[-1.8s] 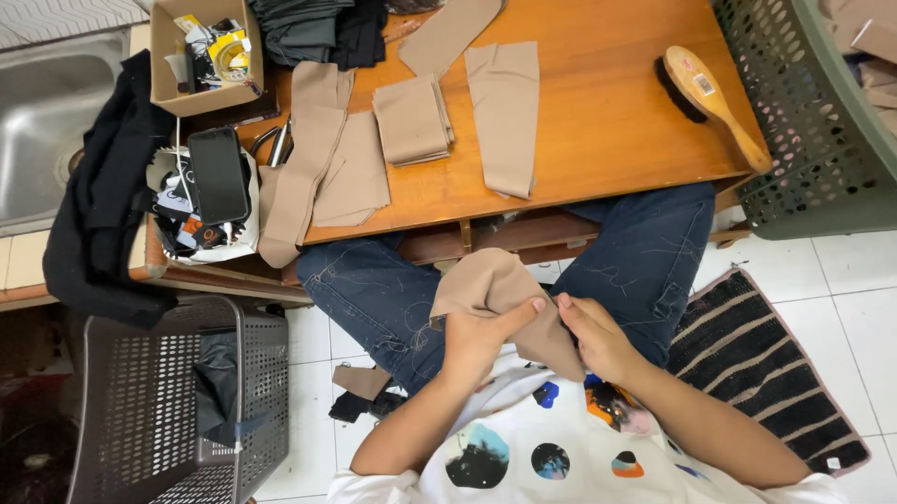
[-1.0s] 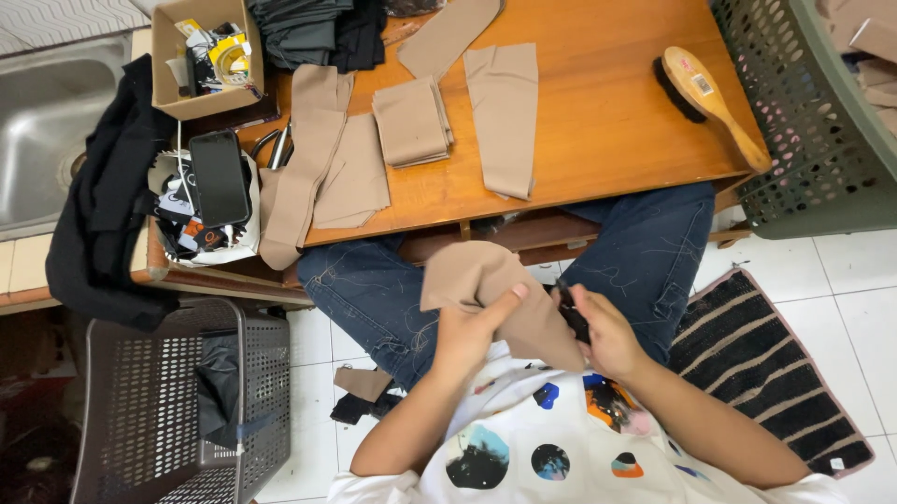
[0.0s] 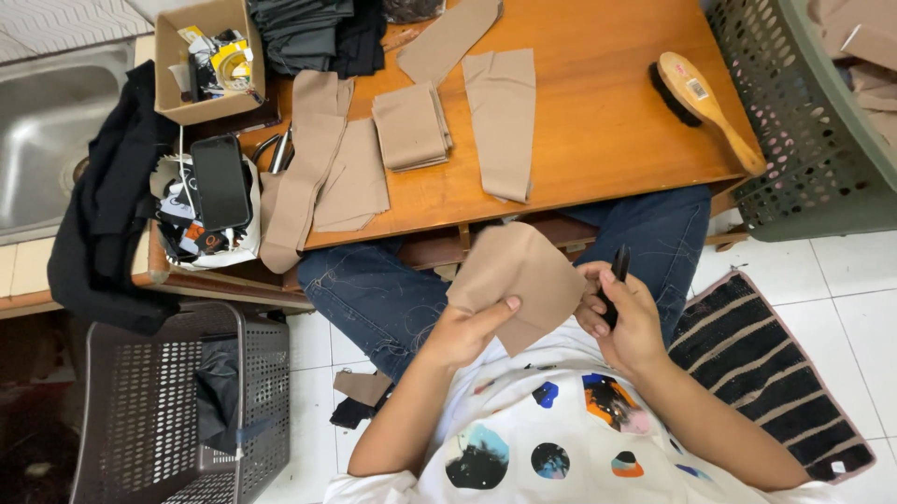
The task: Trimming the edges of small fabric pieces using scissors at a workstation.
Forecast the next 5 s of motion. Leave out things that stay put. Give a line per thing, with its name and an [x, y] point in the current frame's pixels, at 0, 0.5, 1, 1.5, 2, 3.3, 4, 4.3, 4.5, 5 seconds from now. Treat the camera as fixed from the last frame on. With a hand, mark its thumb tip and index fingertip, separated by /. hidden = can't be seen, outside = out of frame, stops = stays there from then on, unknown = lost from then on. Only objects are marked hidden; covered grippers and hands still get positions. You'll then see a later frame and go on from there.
tan fabric piece: [521, 280] [503, 276] [497, 274] [475, 277] [480, 279] [487, 284] [484, 301] [485, 301] [492, 301] [494, 281]
black thread snips: [617, 274] [629, 272] [637, 272] [584, 303] [597, 297] [602, 302] [616, 295] stops
left hand: [515, 300]/[517, 258] [498, 299]/[502, 271] [499, 303]/[506, 277] [559, 294]/[545, 263] [542, 289]/[542, 284] [541, 315]/[445, 233] [555, 339]/[462, 237] [548, 334]/[449, 256] [549, 343]/[441, 254] [519, 299]/[510, 267]
right hand: [602, 272]/[583, 273] [596, 272]/[583, 280] [600, 269]/[590, 273] [542, 313]/[546, 300] [554, 303]/[555, 293] [555, 307]/[562, 300] [570, 296]/[570, 288] stops

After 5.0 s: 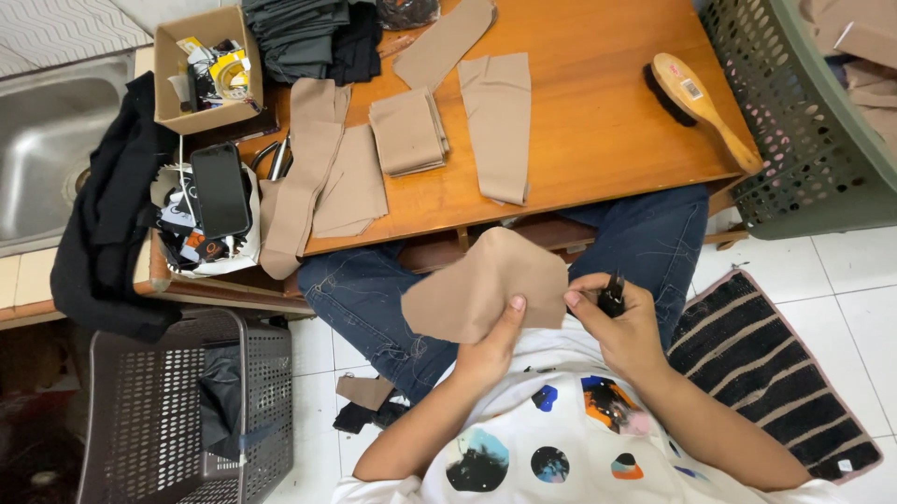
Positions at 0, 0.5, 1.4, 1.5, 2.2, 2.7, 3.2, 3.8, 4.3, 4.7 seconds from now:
tan fabric piece: [491, 284] [479, 292] [485, 289] [484, 289] [517, 315] [504, 310] [492, 304] [520, 326] [520, 307] [535, 289]
black thread snips: [612, 295] [616, 287] [630, 292] [675, 270] [621, 295] [637, 283] [694, 268] [627, 285] [653, 284] [639, 275]
left hand: [516, 302]/[507, 271] [555, 303]/[561, 340] [538, 321]/[502, 241] [532, 320]/[444, 240] [554, 365]/[479, 267] [533, 361]/[505, 268] [511, 355]/[533, 292] [531, 374]/[550, 332] [524, 378]/[540, 346] [507, 290]/[540, 278]
right hand: [565, 293]/[570, 288] [575, 290]/[574, 288] [603, 288]/[594, 292] [645, 257]/[639, 261] [574, 303]/[577, 291] [596, 285]/[593, 279] [662, 265]/[658, 261] [585, 293]/[583, 287] [617, 278]/[609, 282] [608, 267]/[599, 281]

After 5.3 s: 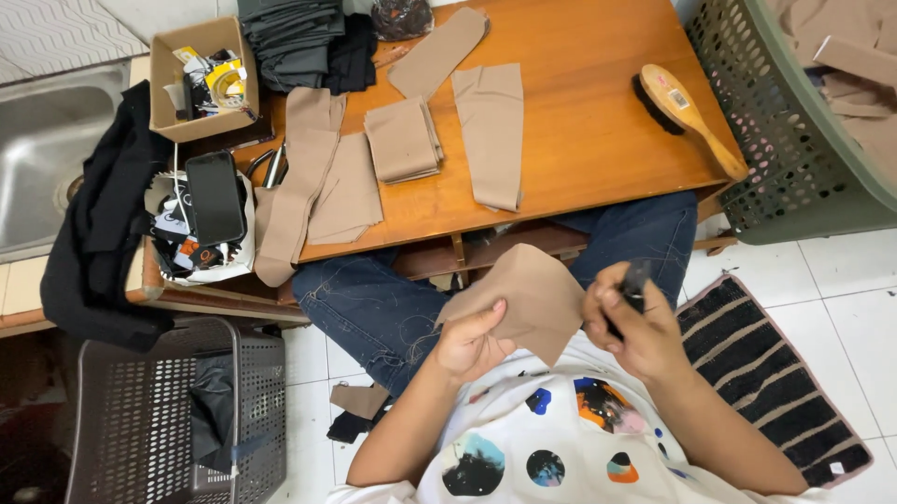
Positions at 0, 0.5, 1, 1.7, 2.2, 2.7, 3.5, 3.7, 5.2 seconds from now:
tan fabric piece: [527, 300] [491, 290] [493, 287] [511, 287] [554, 331] [536, 340] [537, 342] [540, 346] [544, 336]
black thread snips: [632, 288] [702, 260] [637, 276] [598, 286] [615, 314] [599, 322] [589, 309] [603, 302] [645, 275]
left hand: [502, 301]/[533, 294] [468, 290]/[528, 302] [498, 320]/[535, 326] [529, 333]/[531, 309] [525, 369]/[537, 354] [525, 314]/[520, 313] [546, 322]/[533, 310] [538, 320]/[537, 311] [532, 313]/[524, 310]
right hand: [606, 293]/[600, 293] [656, 254]/[667, 257] [605, 265]/[593, 254] [569, 288]/[571, 280] [573, 311]/[573, 304] [557, 324]/[561, 319] [549, 311]/[550, 310] [561, 310]/[560, 302] [610, 268]/[613, 270]

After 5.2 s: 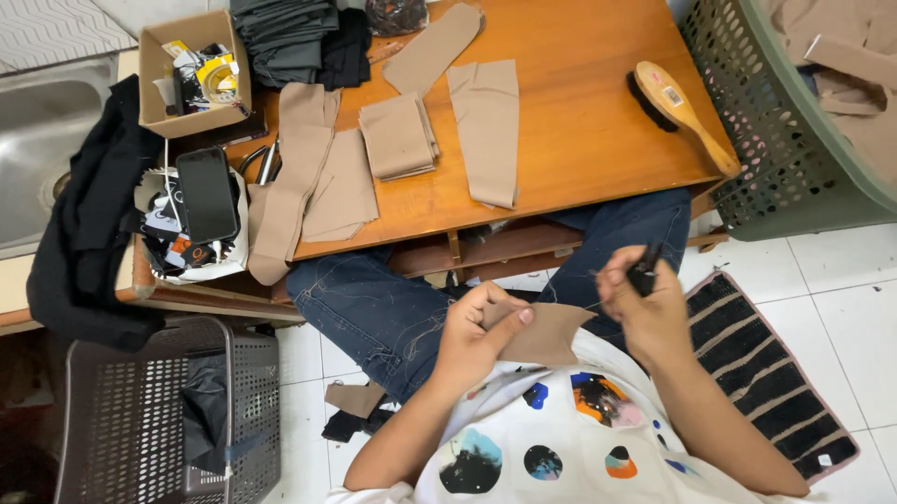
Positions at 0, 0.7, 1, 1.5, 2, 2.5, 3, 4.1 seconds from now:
tan fabric piece: [544, 333] [543, 343] [546, 338] [546, 345] [541, 339] [548, 335] [539, 324] [541, 357]
black thread snips: [643, 272] [606, 313] [612, 302] [620, 314] [694, 270] [621, 316] [626, 309] [599, 321]
left hand: [532, 311]/[524, 307] [542, 320]/[531, 313] [551, 345]/[522, 325] [552, 357]/[544, 327] [549, 353]/[540, 328] [545, 338]/[537, 317] [509, 297]/[516, 295] [555, 330]/[555, 326]
right hand: [609, 265]/[612, 267] [555, 333]/[555, 307] [569, 308]/[569, 306] [582, 321]/[584, 326] [619, 287]/[624, 299] [578, 330]/[582, 311] [580, 313]/[586, 302] [553, 339]/[557, 321]

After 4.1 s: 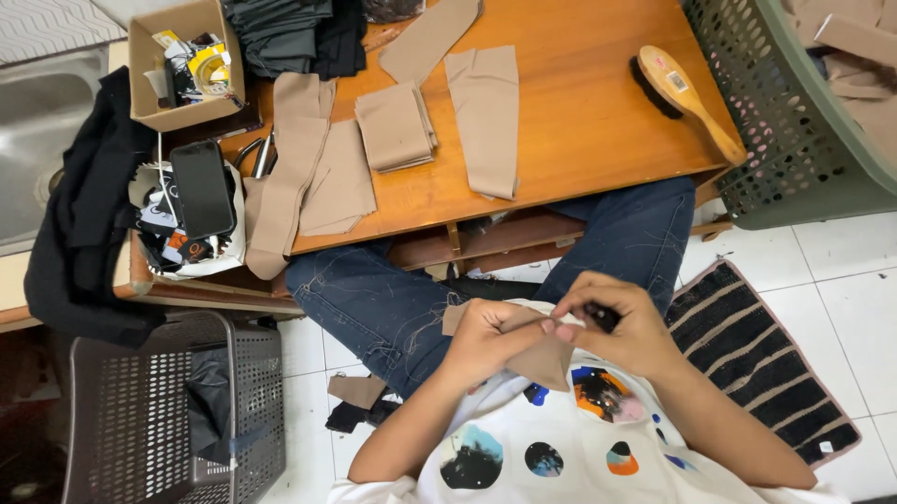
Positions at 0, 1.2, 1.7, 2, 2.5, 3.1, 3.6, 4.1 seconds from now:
black thread snips: [600, 316] [566, 322] [564, 324] [563, 324] [596, 297] [597, 292] [612, 289] [611, 314]
right hand: [554, 335]/[557, 316] [587, 315]/[569, 355] [589, 320]/[559, 346] [589, 318]/[556, 342] [602, 299]/[571, 311] [551, 303]/[553, 293] [581, 288]/[580, 298] [625, 289]/[588, 314]

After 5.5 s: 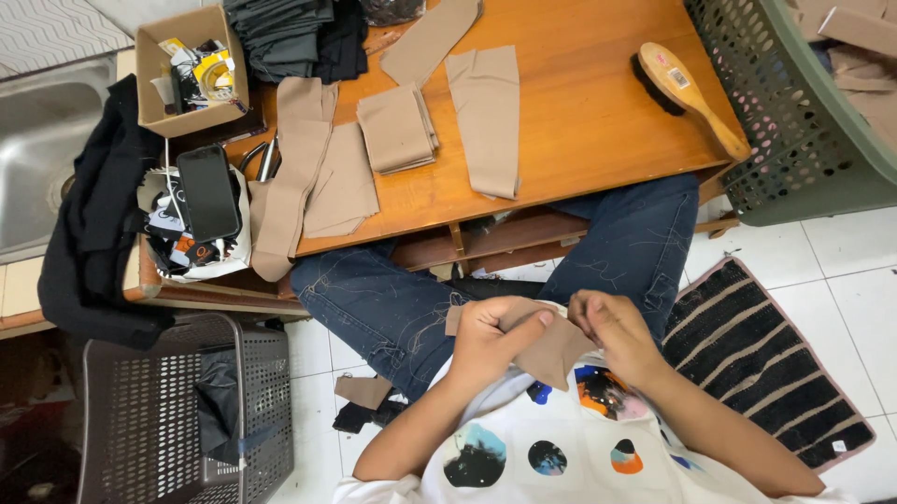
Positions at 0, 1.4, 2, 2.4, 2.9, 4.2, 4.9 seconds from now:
tan fabric piece: [549, 344] [536, 318] [535, 315] [527, 313] [525, 314] [526, 318] [527, 324]
black thread snips: [589, 328] [652, 285] [637, 292] [680, 273] [571, 326] [576, 314] [594, 322]
left hand: [553, 316]/[553, 309] [553, 321]/[510, 304] [554, 318]/[514, 304] [538, 315]/[498, 303] [546, 305]/[502, 304] [548, 317]/[500, 298] [554, 342]/[526, 297]
right hand: [594, 291]/[587, 336] [598, 281]/[635, 301] [580, 296]/[626, 312] [637, 258]/[657, 287] [576, 295]/[551, 327] [590, 309]/[584, 344] [558, 332]/[558, 322]

